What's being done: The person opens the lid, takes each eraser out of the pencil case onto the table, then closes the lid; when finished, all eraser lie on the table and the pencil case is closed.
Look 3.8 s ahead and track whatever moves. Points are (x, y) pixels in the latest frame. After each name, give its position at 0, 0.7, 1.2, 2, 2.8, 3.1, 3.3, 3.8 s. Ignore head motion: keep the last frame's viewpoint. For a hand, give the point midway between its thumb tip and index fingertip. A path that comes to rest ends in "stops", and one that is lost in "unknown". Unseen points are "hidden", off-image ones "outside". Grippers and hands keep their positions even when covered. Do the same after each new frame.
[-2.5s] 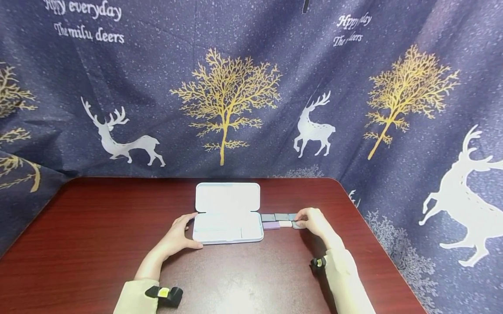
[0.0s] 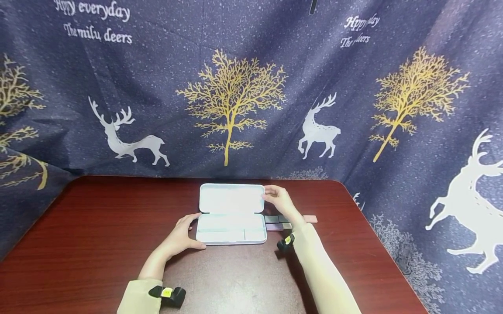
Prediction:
light blue pencil case: (232, 219) (232, 220) (232, 223) (231, 228) stops
right hand: (261, 193) (264, 197) (265, 205) (261, 227) stops

